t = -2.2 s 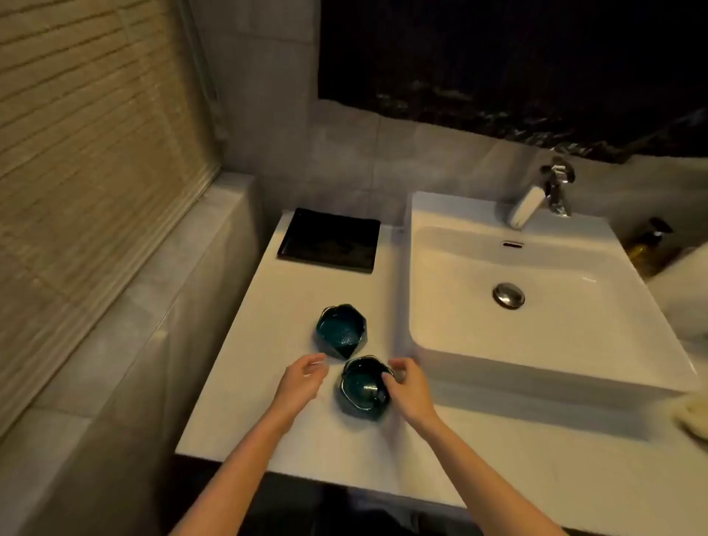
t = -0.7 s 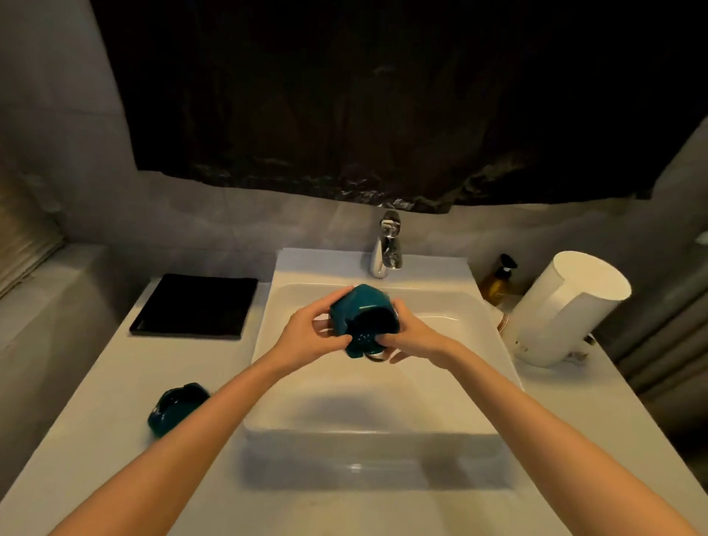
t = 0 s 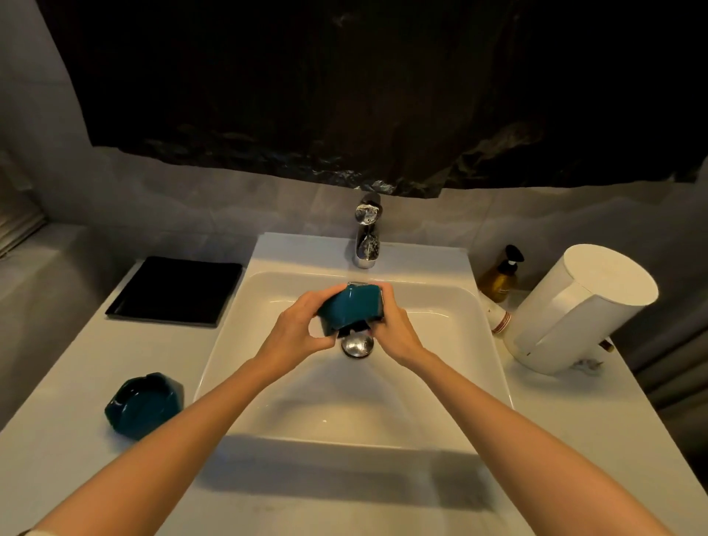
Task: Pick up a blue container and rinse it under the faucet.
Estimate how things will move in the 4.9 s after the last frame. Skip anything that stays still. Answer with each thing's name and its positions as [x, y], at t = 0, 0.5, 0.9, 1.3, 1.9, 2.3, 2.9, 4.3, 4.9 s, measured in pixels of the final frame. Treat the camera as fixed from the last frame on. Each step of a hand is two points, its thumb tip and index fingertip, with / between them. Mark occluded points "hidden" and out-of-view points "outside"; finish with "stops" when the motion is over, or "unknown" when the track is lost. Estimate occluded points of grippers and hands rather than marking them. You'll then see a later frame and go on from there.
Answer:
teal faceted container: [352, 308] [354, 301] [360, 284] [366, 277] [373, 280] [368, 284] [363, 293] [355, 297] [356, 295]
chrome faucet lever: [368, 208] [368, 208] [368, 208] [369, 206] [372, 194] stops
left hand: [338, 337]/[342, 285] [339, 299]/[337, 282] [347, 282]/[344, 270] [355, 274]/[353, 260] [358, 276]/[357, 261] [354, 279]/[355, 264] [355, 288]/[355, 267] [346, 287]/[347, 265] [347, 290]/[350, 265]
right hand: [369, 316]/[366, 287] [375, 288]/[368, 289] [399, 266]/[394, 259] [365, 224]/[361, 204] [377, 209]/[369, 198] [366, 215]/[368, 192] [358, 320]/[348, 283] [347, 332]/[345, 308] [368, 324]/[358, 314]

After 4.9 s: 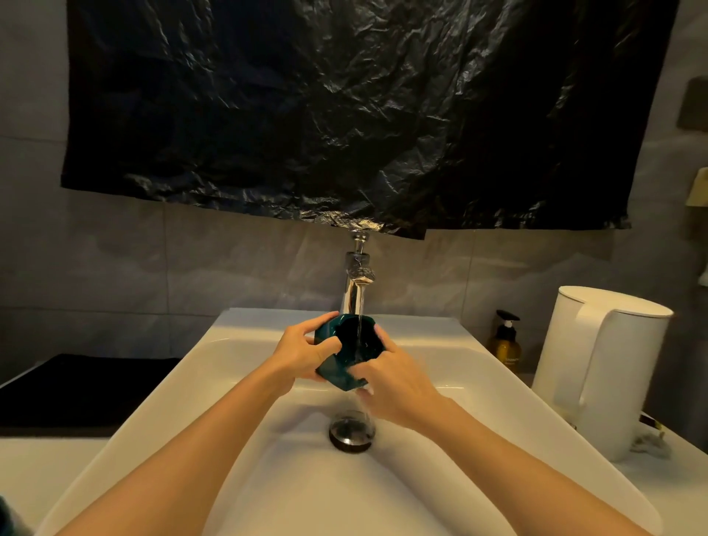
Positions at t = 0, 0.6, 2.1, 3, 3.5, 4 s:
teal faceted container: [348, 350] [352, 354] [370, 372] [371, 362] [346, 373] [348, 373]
left hand: [336, 341]/[339, 313] [338, 341]/[344, 327] [351, 373]/[357, 365] [359, 361]/[356, 349] [343, 344]/[343, 350] [341, 343]/[338, 351]
right hand: [366, 391]/[351, 379] [344, 393]/[343, 348] [383, 346]/[380, 353] [389, 369]/[380, 360] [367, 385]/[355, 361] [371, 365]/[360, 356]

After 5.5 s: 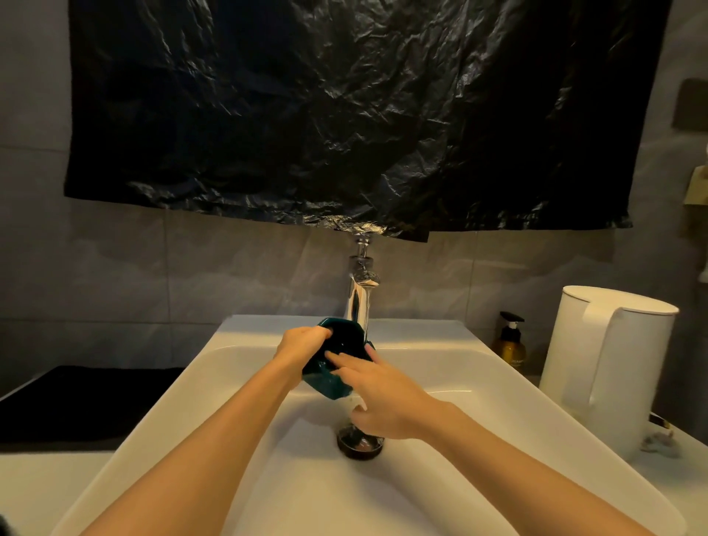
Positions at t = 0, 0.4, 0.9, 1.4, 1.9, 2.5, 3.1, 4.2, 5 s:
teal faceted container: [334, 358] [346, 367] [350, 367] [351, 364] [342, 361] [347, 371] [348, 370] [340, 380] [347, 382]
left hand: [329, 330]/[328, 338] [345, 341]/[342, 349] [351, 339]/[347, 347] [347, 340]/[347, 348] [341, 335]/[335, 342] [348, 337]/[343, 349] [352, 342]/[345, 348] [341, 352]/[347, 357] [346, 357]/[343, 358]
right hand: [351, 401]/[326, 359] [355, 402]/[328, 362] [356, 398]/[337, 354] [354, 397]/[334, 369] [345, 387]/[336, 372] [365, 387]/[354, 369] [353, 374]/[350, 369] [365, 398]/[354, 373] [368, 372]/[355, 366]

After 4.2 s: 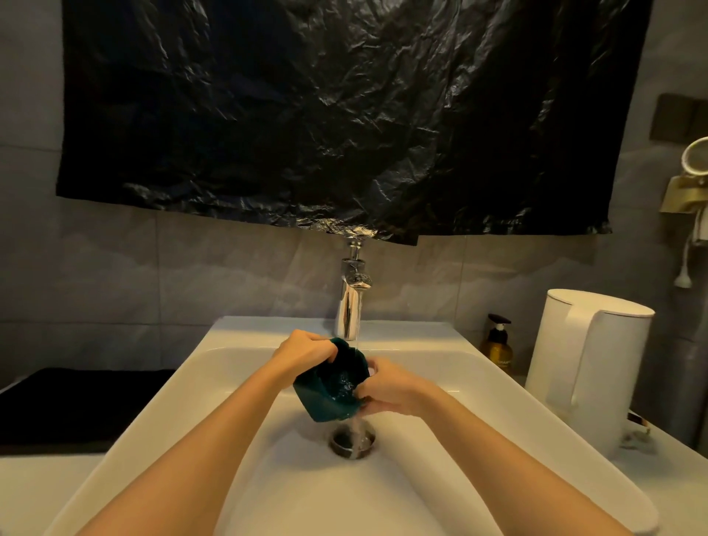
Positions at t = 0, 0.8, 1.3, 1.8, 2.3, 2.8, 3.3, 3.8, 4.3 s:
teal faceted container: [332, 381] [339, 383] [347, 370] [345, 375] [341, 377] [343, 373] [357, 360] [369, 367] [371, 357]
left hand: [333, 353]/[338, 358] [338, 358]/[335, 359] [348, 353]/[349, 345] [339, 355]/[353, 340] [349, 341]/[352, 339] [351, 338]/[354, 338] [345, 370]/[341, 348] [351, 375]/[361, 362] [359, 353]/[362, 334]
right hand: [357, 398]/[345, 374] [360, 373]/[347, 367] [366, 370]/[358, 367] [367, 369]/[360, 375] [361, 383]/[348, 368] [369, 361]/[364, 359] [381, 352]/[379, 356] [391, 348]/[395, 350] [395, 342]/[392, 332]

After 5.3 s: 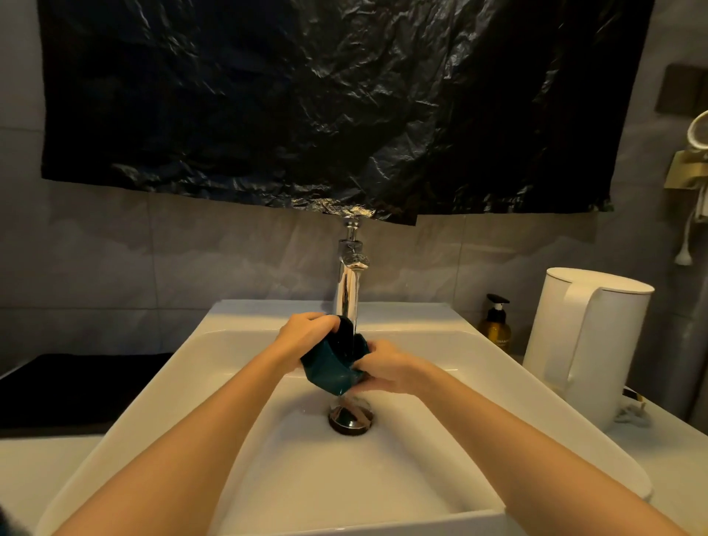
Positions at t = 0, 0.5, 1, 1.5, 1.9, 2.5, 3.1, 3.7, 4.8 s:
teal faceted container: [334, 357] [337, 358] [339, 348] [343, 361] [350, 349] [363, 360] [352, 340] [374, 318] [378, 335]
left hand: [340, 323]/[340, 327] [342, 324]/[339, 332] [336, 323]/[344, 313] [342, 333]/[344, 336] [353, 336]/[344, 333] [347, 345]/[346, 339] [338, 323]/[341, 324] [350, 296]/[358, 301] [378, 310]/[380, 314]
right hand: [346, 372]/[338, 358] [352, 349]/[347, 343] [351, 358]/[346, 339] [357, 353]/[353, 353] [366, 350]/[364, 352] [378, 335]/[384, 332] [372, 345]/[370, 333] [391, 327]/[393, 301] [375, 298]/[360, 331]

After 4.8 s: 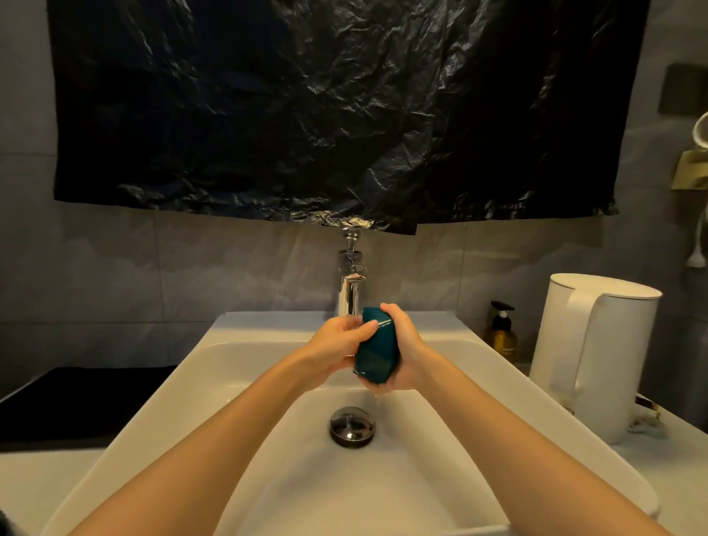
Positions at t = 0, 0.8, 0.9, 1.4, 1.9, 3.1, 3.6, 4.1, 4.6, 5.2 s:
teal faceted container: [377, 346] [374, 342] [372, 342] [367, 349] [361, 342] stops
left hand: [377, 321]/[379, 325] [370, 317]/[376, 321] [374, 317]/[378, 319] [371, 322]/[373, 326] [368, 328]/[375, 322] [351, 306]/[363, 317] [351, 303]/[363, 311] [367, 332]/[370, 331] [365, 334]/[371, 331] [357, 304]/[364, 314]
right hand: [374, 308]/[360, 342] [368, 307]/[359, 336] [368, 306]/[357, 338] [361, 313]/[352, 344] [349, 306]/[347, 330] [357, 306]/[349, 314] [356, 307]/[354, 299] [360, 311]/[347, 330] [353, 308]/[338, 334] [350, 307]/[347, 306]

